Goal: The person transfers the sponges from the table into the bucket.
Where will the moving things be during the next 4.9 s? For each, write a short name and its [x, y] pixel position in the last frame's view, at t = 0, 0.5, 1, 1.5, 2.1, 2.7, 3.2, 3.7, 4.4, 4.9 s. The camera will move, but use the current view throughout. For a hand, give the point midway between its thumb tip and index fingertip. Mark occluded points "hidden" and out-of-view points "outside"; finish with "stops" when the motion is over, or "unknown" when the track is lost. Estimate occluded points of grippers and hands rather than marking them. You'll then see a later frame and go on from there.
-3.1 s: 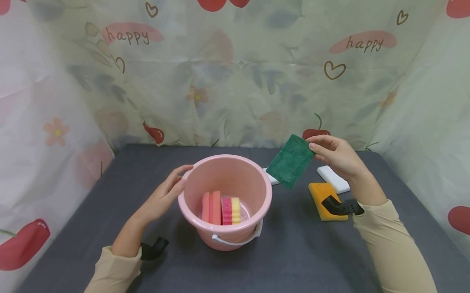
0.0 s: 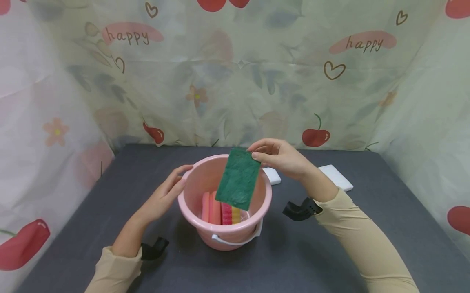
green scouring sponge: [238, 179] [233, 184] [228, 190] [226, 196] [220, 200] [217, 203] stops
right hand: [251, 154] [244, 157] [238, 162] [232, 168] [225, 174] [225, 177] [245, 162] [272, 157] [297, 169] [307, 174]

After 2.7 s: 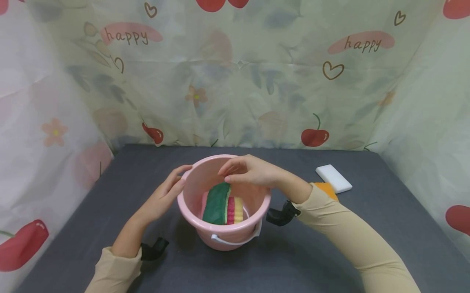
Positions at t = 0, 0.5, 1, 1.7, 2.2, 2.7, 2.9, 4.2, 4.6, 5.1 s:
orange sponge: [327, 190] [327, 190] [327, 190] [327, 190] [327, 190] [327, 190] [327, 190] [324, 200] [322, 198] [319, 195]
right hand: [224, 177] [244, 162] [271, 157] [296, 169] [307, 174] [315, 180] [317, 181] [316, 191] [316, 189] [315, 185]

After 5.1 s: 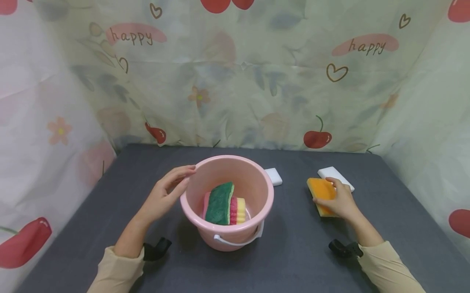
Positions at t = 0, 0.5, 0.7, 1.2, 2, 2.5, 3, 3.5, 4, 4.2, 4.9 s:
orange sponge: [325, 198] [323, 192] [321, 190] [319, 186] [313, 173] [308, 166] [304, 162] [296, 161] [279, 166] [276, 167] [266, 172]
right hand: [317, 187] [316, 182] [315, 179] [314, 175] [308, 163] [302, 156] [298, 153] [290, 151] [276, 156] [272, 157] [263, 162]

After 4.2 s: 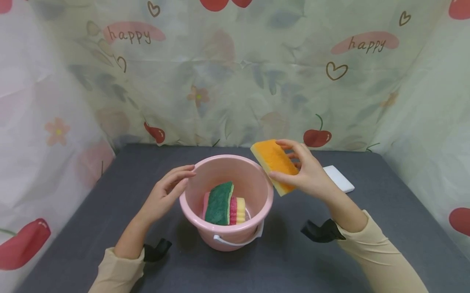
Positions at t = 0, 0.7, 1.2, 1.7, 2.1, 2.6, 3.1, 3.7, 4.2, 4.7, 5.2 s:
orange sponge: [275, 167] [266, 172] [267, 171] [265, 172] [258, 173] [244, 176] [231, 185] [224, 191] [222, 194] [218, 197] [216, 192]
right hand: [272, 157] [262, 162] [263, 162] [261, 162] [255, 163] [241, 167] [228, 176] [220, 181] [217, 185] [214, 188] [212, 184]

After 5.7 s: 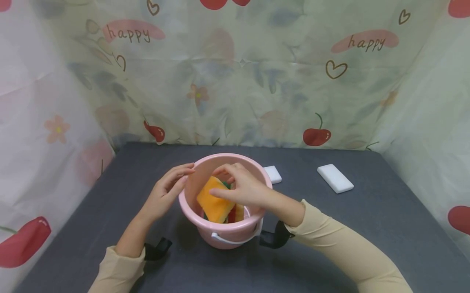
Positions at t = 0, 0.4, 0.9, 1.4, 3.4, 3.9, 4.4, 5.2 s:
right hand: [214, 182] [225, 177] [247, 166] [274, 155] [334, 168] [333, 173] [334, 178] [329, 172]

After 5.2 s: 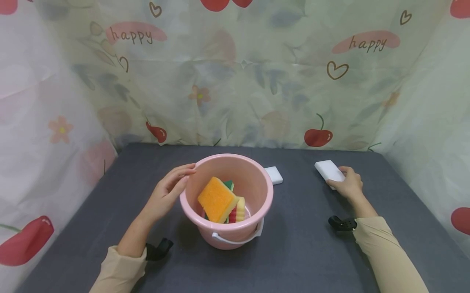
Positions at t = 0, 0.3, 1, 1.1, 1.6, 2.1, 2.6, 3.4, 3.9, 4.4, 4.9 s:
white sponge: [331, 174] [329, 172] [324, 168] [323, 167] [322, 165] [318, 161] [313, 158] [304, 155] [297, 155] [293, 154] [290, 154]
right hand: [331, 173] [329, 171] [324, 168] [323, 168] [322, 166] [319, 161] [314, 158] [304, 156] [299, 156] [295, 156] [292, 157]

